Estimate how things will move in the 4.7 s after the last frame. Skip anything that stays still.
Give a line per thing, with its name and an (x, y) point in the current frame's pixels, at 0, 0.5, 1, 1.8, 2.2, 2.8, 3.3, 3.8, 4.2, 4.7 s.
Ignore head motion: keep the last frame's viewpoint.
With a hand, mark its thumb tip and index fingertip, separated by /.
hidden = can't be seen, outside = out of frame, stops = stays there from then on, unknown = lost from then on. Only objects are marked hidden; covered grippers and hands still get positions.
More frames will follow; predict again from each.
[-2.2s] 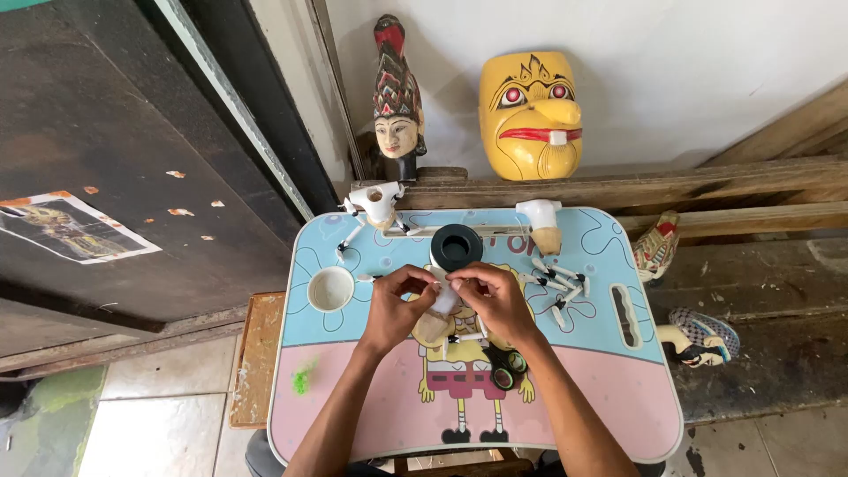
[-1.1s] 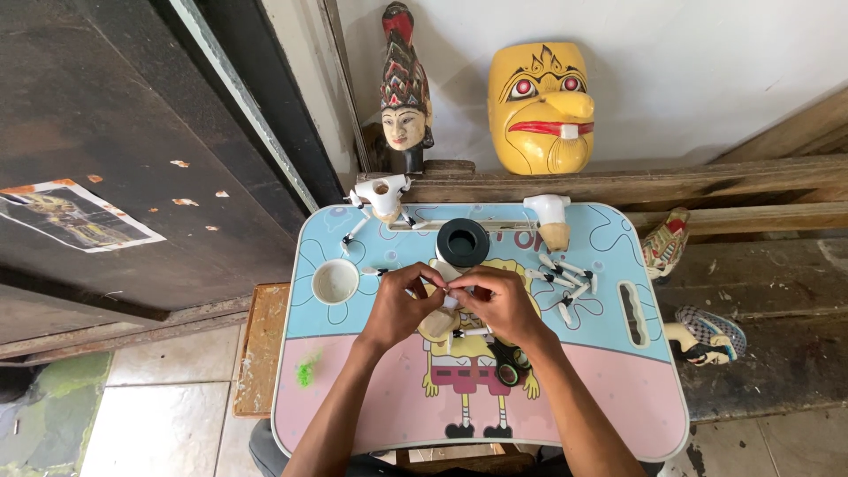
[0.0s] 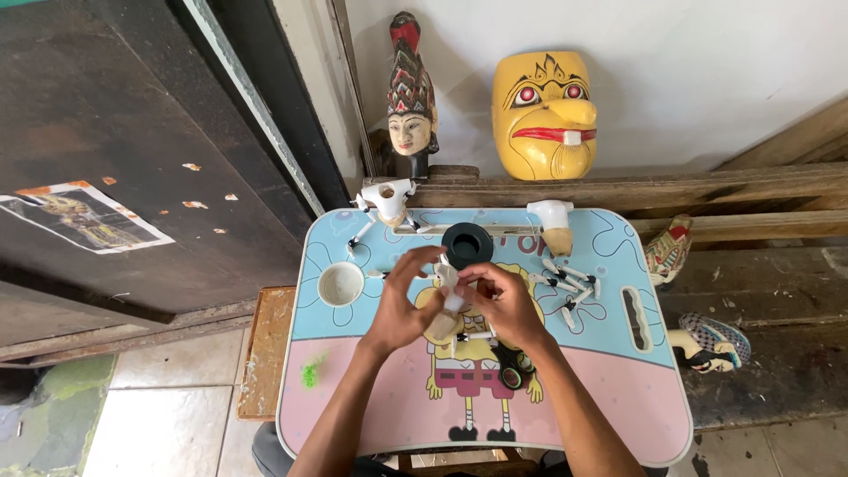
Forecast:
left hand: (442, 289)/(447, 252) (447, 283)/(452, 262) (441, 279)/(442, 278) (449, 284)/(450, 286) (438, 278)/(441, 279) (442, 281)/(447, 279) (451, 289)/(458, 285) (445, 276)/(449, 278) (456, 292)/(460, 283) (449, 286)/(450, 279)
right hand: (456, 292)/(456, 276) (463, 288)/(462, 272) (470, 282)/(470, 269) (459, 290)/(454, 280) (466, 288)/(463, 282) (465, 288)/(461, 285) (463, 289)/(459, 286) stops

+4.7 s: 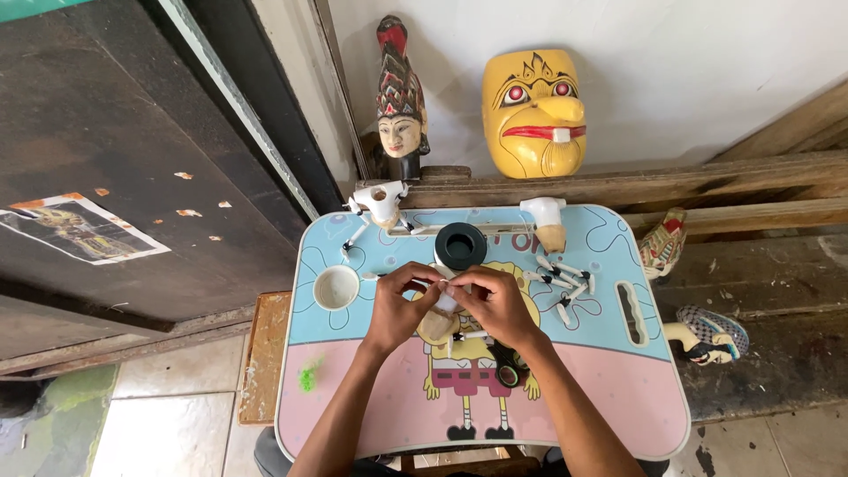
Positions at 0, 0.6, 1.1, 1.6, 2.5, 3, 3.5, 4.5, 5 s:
left hand: (443, 285)/(443, 278) (440, 289)/(441, 284) (442, 288)/(444, 274) (453, 300)/(453, 276) (447, 291)/(451, 286) (444, 291)/(448, 285) (441, 283)/(443, 279) (431, 275)/(424, 251) (437, 282)/(441, 279)

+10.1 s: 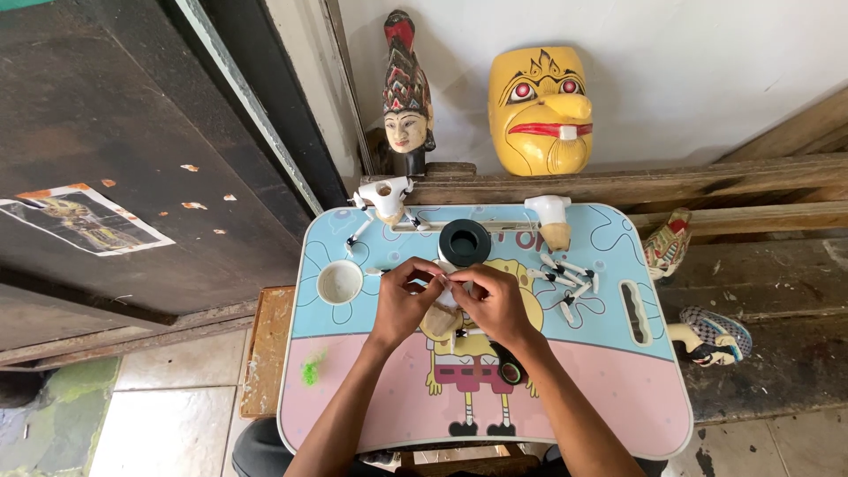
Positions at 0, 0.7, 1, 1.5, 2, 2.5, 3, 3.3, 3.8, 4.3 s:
left hand: (442, 280)/(442, 274) (440, 281)/(445, 277) (442, 282)/(446, 274) (443, 282)/(442, 266) (440, 282)/(442, 265) (431, 285)/(437, 273) (445, 283)/(446, 265) (440, 274)/(445, 273) (441, 272)/(443, 275) (426, 262)/(434, 259)
right hand: (453, 284)/(447, 278) (462, 280)/(448, 272) (456, 278)/(445, 272) (456, 280)/(453, 277) (462, 271)/(458, 270) (473, 270)/(469, 269) (459, 274)/(456, 271) (457, 276)/(454, 274) (473, 272)/(464, 258) (464, 267)/(459, 265)

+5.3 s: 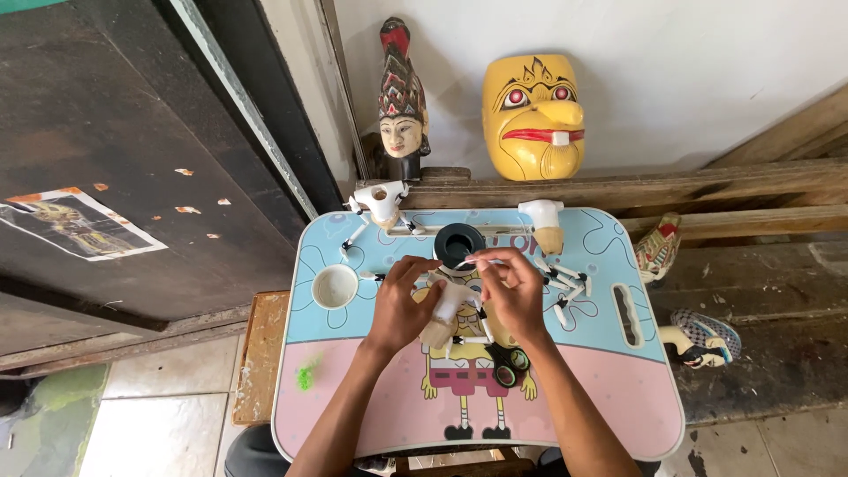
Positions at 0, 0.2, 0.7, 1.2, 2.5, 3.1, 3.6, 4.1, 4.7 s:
white puppet torso with wooden base: (444, 315) (444, 315) (445, 315) (437, 318) (428, 336) (424, 343) (425, 350) (422, 355) (427, 346)
thin white string: (457, 266) (454, 272) (427, 320) (432, 319) (452, 290) (471, 278) (453, 301) (463, 294) (466, 289)
white jointed puppet arm: (484, 337) (484, 337) (484, 337) (480, 348) (456, 343) (458, 352) (461, 359) (462, 364) (462, 354)
left hand: (440, 281)/(441, 264) (450, 291)/(450, 277) (444, 284)/(448, 282) (449, 296)/(454, 281) (449, 302)/(454, 275) (445, 305)/(453, 293) (451, 313)/(454, 304) (452, 315)/(451, 308) (448, 304)/(447, 302)
right hand: (481, 266)/(477, 258) (470, 272)/(461, 258) (482, 304)/(479, 296) (459, 309)/(468, 298) (466, 285)/(460, 279) (504, 272)/(491, 259) (460, 308)/(447, 288) (475, 291)/(471, 286) (485, 279)/(481, 276)

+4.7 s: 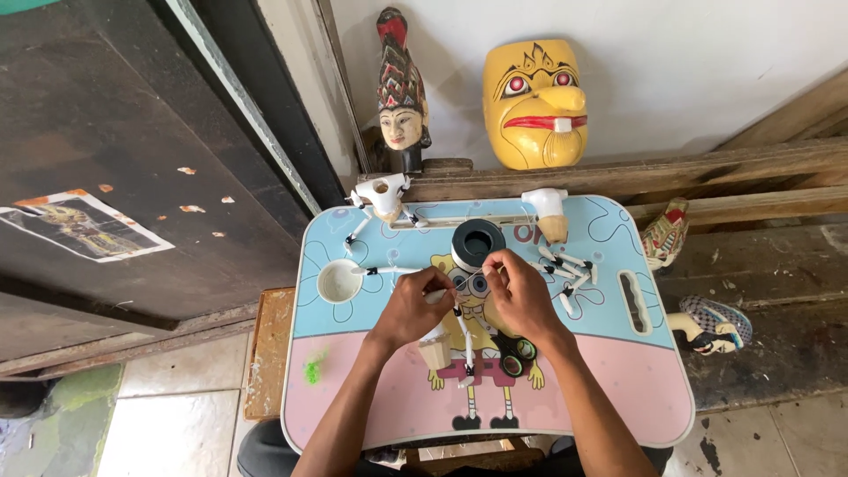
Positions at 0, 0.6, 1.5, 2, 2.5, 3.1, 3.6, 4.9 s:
white jointed puppet arm: (468, 344) (467, 345) (473, 338) (473, 338) (475, 338) (477, 339) (480, 331) (481, 334)
right hand: (490, 270)/(485, 267) (470, 292)/(456, 283) (492, 268)/(488, 265) (489, 272)/(485, 271) (464, 289)/(459, 285) stops

